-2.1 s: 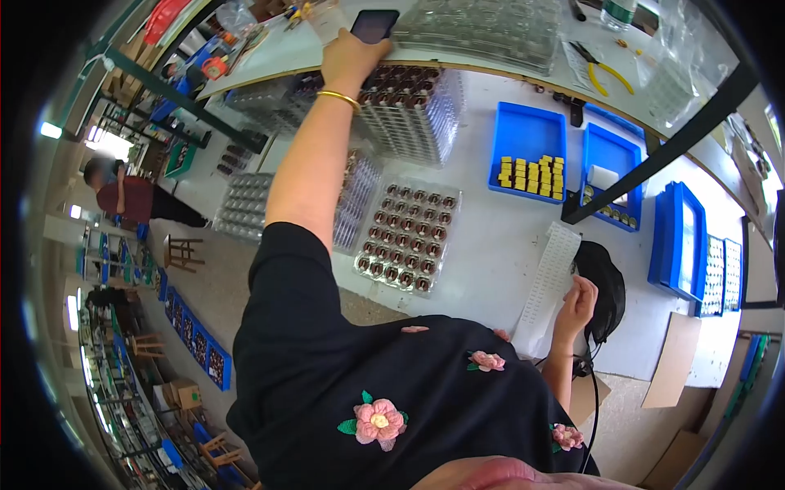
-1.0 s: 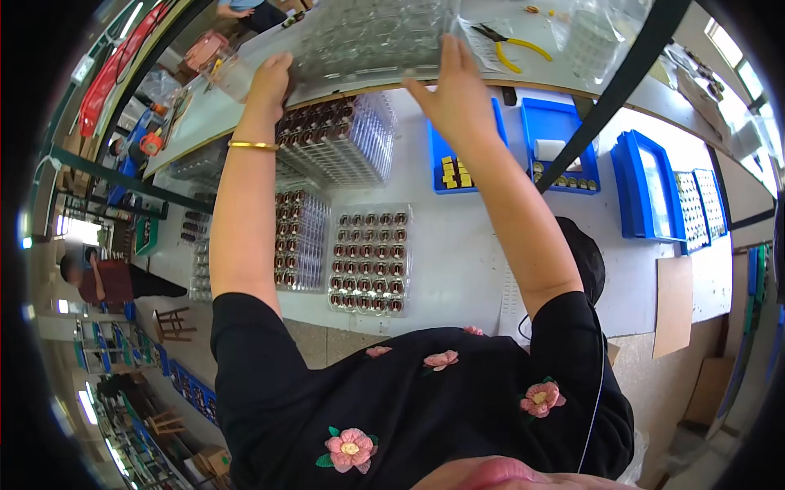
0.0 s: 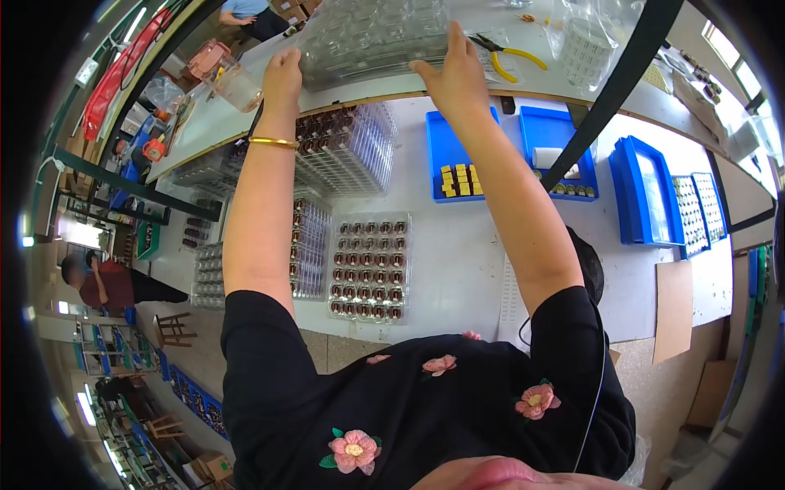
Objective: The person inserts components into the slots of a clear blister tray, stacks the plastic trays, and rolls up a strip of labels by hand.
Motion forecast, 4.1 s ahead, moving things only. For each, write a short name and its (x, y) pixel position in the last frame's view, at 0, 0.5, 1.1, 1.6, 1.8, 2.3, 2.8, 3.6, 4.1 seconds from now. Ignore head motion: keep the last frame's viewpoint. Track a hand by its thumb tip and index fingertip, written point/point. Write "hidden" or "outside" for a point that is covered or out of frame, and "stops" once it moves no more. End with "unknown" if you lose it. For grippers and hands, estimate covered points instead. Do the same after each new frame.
empty clear blister tray: (373, 32) (367, 30) (362, 25) (355, 39) (370, 97) (310, 215) (238, 290) (184, 158) (180, 126)
left hand: (296, 48)/(291, 46) (280, 42)/(278, 35) (296, 63)/(285, 45) (280, 104)/(269, 76) (294, 168)/(282, 127) (306, 330)/(291, 302) (291, 349)/(285, 334) (189, 197)/(194, 191) (175, 156)/(181, 152)
right hand: (413, 66)/(461, 21) (421, 55)/(451, 29) (419, 59)/(438, 38) (428, 82)/(450, 45) (471, 118)/(496, 82) (405, 269)/(402, 241) (319, 307)/(313, 282) (405, 294)/(401, 289) (404, 292)/(400, 288)

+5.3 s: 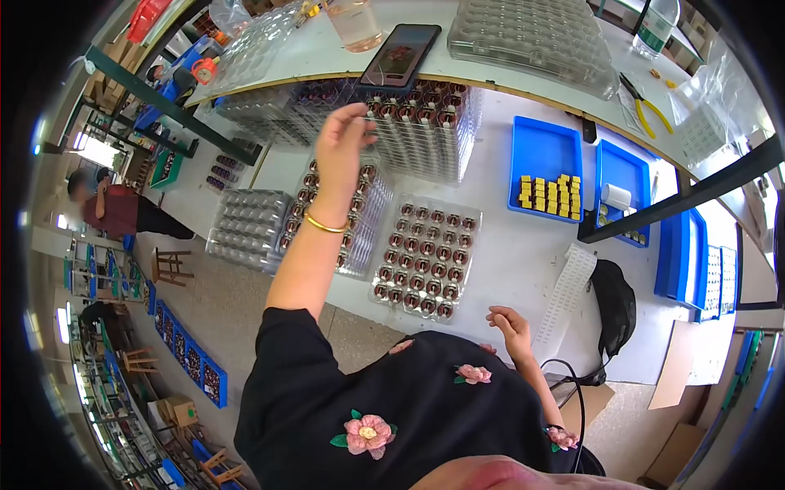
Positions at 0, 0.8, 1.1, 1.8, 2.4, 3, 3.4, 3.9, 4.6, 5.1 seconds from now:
black smartphone: (400, 58) (419, 35) (421, 40) hidden hidden hidden hidden hidden hidden hidden
left hand: (358, 118)/(359, 106) (436, 50)/(395, 39) (437, 51)/(406, 26) (394, 289)/(385, 276) (379, 278)/(373, 275) (463, 298)/(462, 291) (533, 426)/(571, 424) outside (362, 283)/(363, 292) (369, 251)/(357, 231)
right hand: (497, 316)/(491, 310) (532, 334)/(529, 325) (535, 328)/(530, 320) (507, 322)/(506, 319) (469, 319)/(473, 309) (522, 352)/(519, 349) (623, 395)/(650, 388) (655, 420)/(689, 416) (499, 341)/(500, 332) (474, 340)/(475, 334)

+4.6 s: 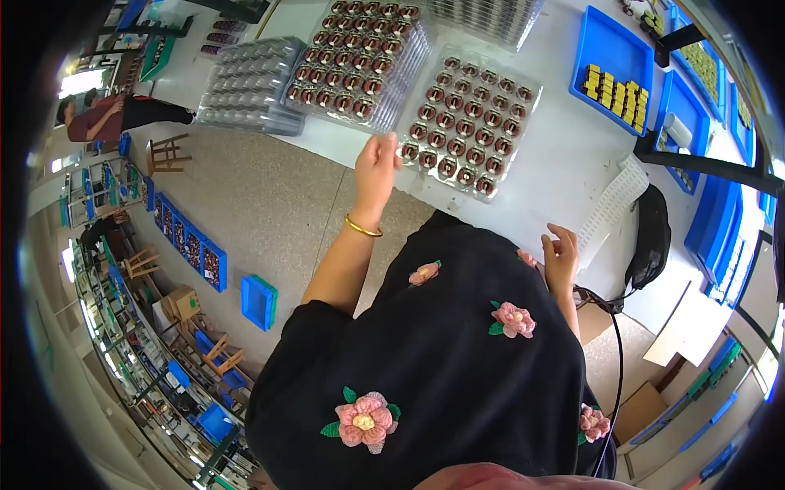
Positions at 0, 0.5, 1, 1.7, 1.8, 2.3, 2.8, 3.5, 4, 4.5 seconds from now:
black waist pouch: (650, 235) (650, 235) (650, 235) (650, 235) (650, 235) (650, 235) (650, 235) (657, 242) (664, 258) (664, 258)
left hand: (395, 138)/(394, 149) (406, 100)/(392, 75) (398, 160)/(393, 153) (400, 159)/(399, 172) (433, 159)/(432, 172) (724, 340)/(733, 336) (725, 386)/(739, 371) (631, 280)/(632, 272) (624, 272)/(623, 267) (602, 248)/(600, 243)
right hand: (546, 238)/(548, 227) (517, 229)/(518, 222) (487, 195)/(503, 181) (513, 225)/(512, 220) (519, 246)/(518, 239) (586, 305)/(588, 294) (635, 301)/(650, 298) (679, 268)/(679, 272) (671, 299)/(672, 302) (649, 281)/(662, 278)

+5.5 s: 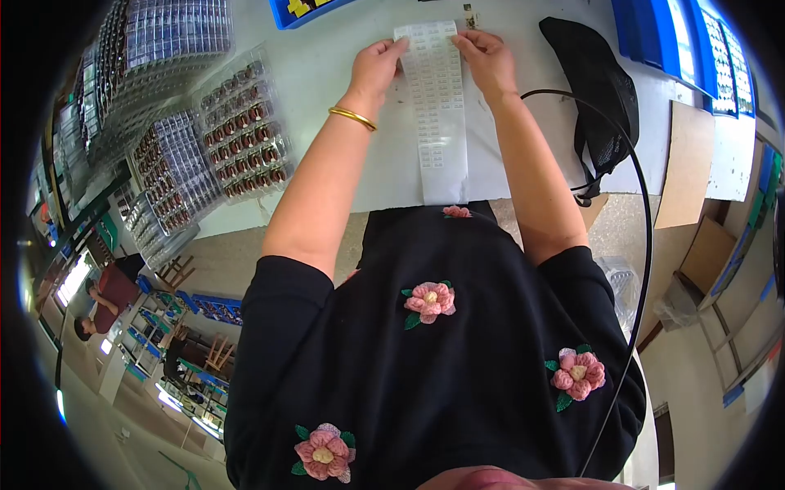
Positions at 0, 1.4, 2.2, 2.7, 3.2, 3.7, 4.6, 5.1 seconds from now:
white strip of labels: (438, 100) (359, 136) (259, 159) (258, 150) (263, 126) (276, 123) (285, 125) (296, 122)
left hand: (407, 42)/(409, 48) (314, 155)/(336, 123) (221, 191)/(237, 156) (217, 179)/(244, 128) (220, 175)/(245, 108) (234, 167)/(269, 120) (242, 172)/(272, 144) (248, 161)/(276, 140)
right hand: (454, 37)/(455, 35) (353, 134)/(368, 111) (307, 256)/(290, 190) (291, 225)/(275, 190) (289, 242)/(281, 207) (305, 210)/(298, 182) (328, 214)/(303, 225) (327, 234)/(314, 238)

